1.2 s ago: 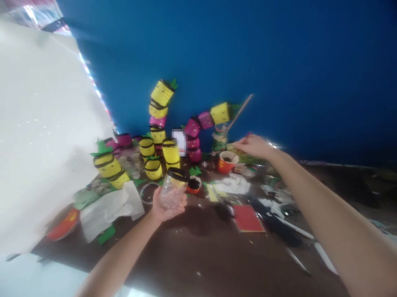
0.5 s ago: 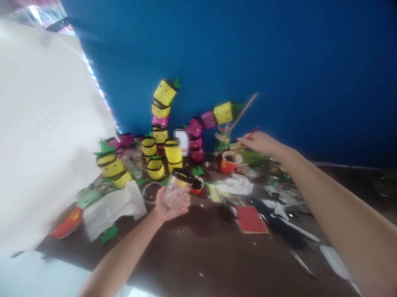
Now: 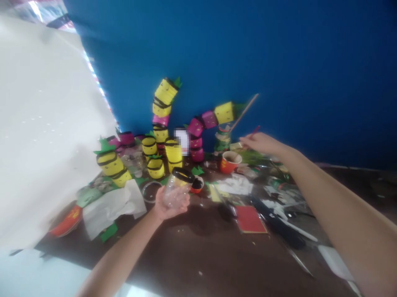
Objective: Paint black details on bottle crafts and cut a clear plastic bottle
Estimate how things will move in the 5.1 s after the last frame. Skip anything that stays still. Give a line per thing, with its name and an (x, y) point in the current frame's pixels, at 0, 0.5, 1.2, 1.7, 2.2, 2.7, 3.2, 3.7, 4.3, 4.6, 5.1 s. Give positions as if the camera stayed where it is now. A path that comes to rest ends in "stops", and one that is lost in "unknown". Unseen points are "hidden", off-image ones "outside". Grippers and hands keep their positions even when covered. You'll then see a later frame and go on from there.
thin red paintbrush: (251, 135) (251, 136) (252, 131) (253, 134) (253, 136) (271, 135) (266, 148) (259, 151) (257, 140) (264, 139) (269, 146)

